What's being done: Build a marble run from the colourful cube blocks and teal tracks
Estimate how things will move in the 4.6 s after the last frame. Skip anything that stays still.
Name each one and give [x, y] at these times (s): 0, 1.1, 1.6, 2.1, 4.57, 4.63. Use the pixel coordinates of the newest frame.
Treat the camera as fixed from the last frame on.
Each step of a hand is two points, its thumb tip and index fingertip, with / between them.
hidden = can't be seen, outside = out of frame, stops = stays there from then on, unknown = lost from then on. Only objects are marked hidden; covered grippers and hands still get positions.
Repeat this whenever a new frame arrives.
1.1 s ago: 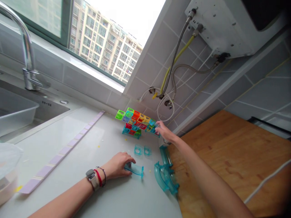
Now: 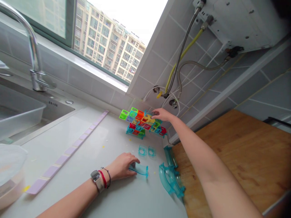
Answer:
teal translucent track: [152, 114] [157, 115] [158, 114] [159, 114] [161, 150] [161, 150]
left hand: [136, 174]/[140, 165] [135, 174]/[140, 165] [143, 144]/[143, 140] [151, 126]/[151, 118] [152, 125]/[153, 123] [153, 125]/[153, 123]
right hand: [152, 119]/[151, 113] [157, 120]/[157, 115] [158, 118]/[159, 114] [158, 119]/[159, 113] [161, 132]/[159, 132] [162, 132]/[160, 133]

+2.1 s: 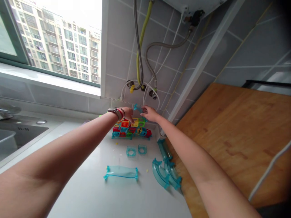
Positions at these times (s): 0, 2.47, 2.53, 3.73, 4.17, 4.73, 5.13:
teal translucent track: [140, 110] [153, 145] [153, 145] [152, 136] [147, 119] [144, 122] [143, 121]
left hand: [134, 124]/[134, 116] [135, 123]/[138, 120] [137, 122]/[137, 120] [142, 152]/[142, 149] [150, 183]/[151, 184] [147, 179]/[149, 182] [147, 179]/[148, 182]
right hand: [140, 115]/[140, 109] [150, 127]/[148, 128] [151, 127]/[149, 128] [155, 142]/[152, 136] [148, 123]/[146, 117] [146, 125]/[143, 120] [146, 126]/[143, 119]

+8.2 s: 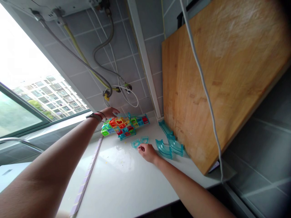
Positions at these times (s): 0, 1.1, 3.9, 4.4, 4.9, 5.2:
teal wavy track: [122, 115] [120, 115] [132, 148] stops
left hand: [117, 118]/[120, 113] [115, 116]/[119, 112] [123, 156]/[124, 150] stops

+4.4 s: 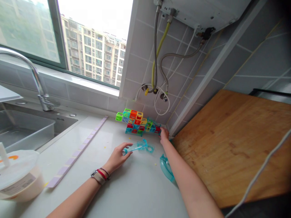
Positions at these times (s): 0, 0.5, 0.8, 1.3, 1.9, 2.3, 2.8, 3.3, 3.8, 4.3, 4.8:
teal wavy track: [135, 147] [135, 147] [134, 145] [137, 148] [143, 154] [141, 154] [139, 152] [137, 153] [146, 136] [132, 102] [126, 108]
left hand: [132, 152]/[133, 146] [132, 152]/[133, 146] [131, 150]/[133, 144] [133, 153]/[134, 145] [137, 156]/[138, 151] [136, 152]/[136, 149] [131, 147]/[133, 144] [132, 147]/[133, 142] [135, 150]/[133, 145] [136, 150]/[137, 150] [115, 109]/[119, 111]
right hand: [161, 127]/[161, 128] [163, 128]/[162, 128] [162, 129]/[166, 126] [145, 155]/[149, 148] [153, 154]/[151, 149] [155, 154]/[148, 156] [149, 156]/[145, 157] [137, 161]/[138, 153] [145, 143]/[147, 136] [131, 108]/[132, 102] [121, 111]/[121, 105]

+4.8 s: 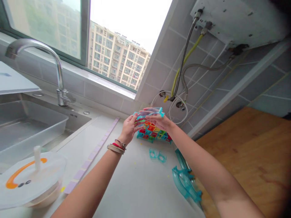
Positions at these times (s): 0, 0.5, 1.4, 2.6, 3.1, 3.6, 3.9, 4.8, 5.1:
teal wavy track: [149, 113] [140, 108] [136, 113] stops
teal long track: [181, 160] [181, 160] [181, 160] [181, 160] [181, 160] [181, 160] [181, 160] [181, 156] [184, 154]
teal long track: [185, 160] [185, 160] [185, 160] [185, 160] [185, 160] [185, 160] [185, 160] [184, 157] [186, 153]
left hand: [138, 113]/[139, 116] [132, 108]/[131, 107] [129, 116]/[127, 111] unknown
right hand: [146, 117]/[145, 110] [151, 112]/[150, 107] [145, 115]/[145, 111] [159, 112]/[160, 108] [163, 161]/[164, 153] [164, 160]/[165, 153] [165, 161]/[165, 154] [182, 159]/[184, 157] [185, 156]/[186, 156]

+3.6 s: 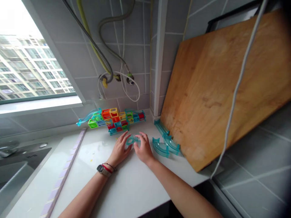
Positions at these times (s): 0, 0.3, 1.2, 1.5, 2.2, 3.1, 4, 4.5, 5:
teal long track: [161, 128] [161, 128] [159, 128] [159, 124] [129, 131] [117, 107] [118, 107] [119, 108] [120, 109]
teal long track: [164, 128] [164, 128] [161, 126] [160, 123] [122, 143] [125, 146] stops
left hand: [131, 145]/[132, 135] [130, 147]/[134, 143] [123, 145]/[125, 144] [120, 144]/[122, 141] [122, 146]/[125, 143] [126, 146]/[127, 143] stops
right hand: [136, 143]/[135, 136] [135, 144]/[133, 138] [158, 130]/[160, 127] [157, 127]/[160, 125] [129, 136]/[123, 130] [116, 111]/[113, 107] [116, 112]/[112, 107] [117, 113]/[113, 107] [115, 104]/[118, 99]

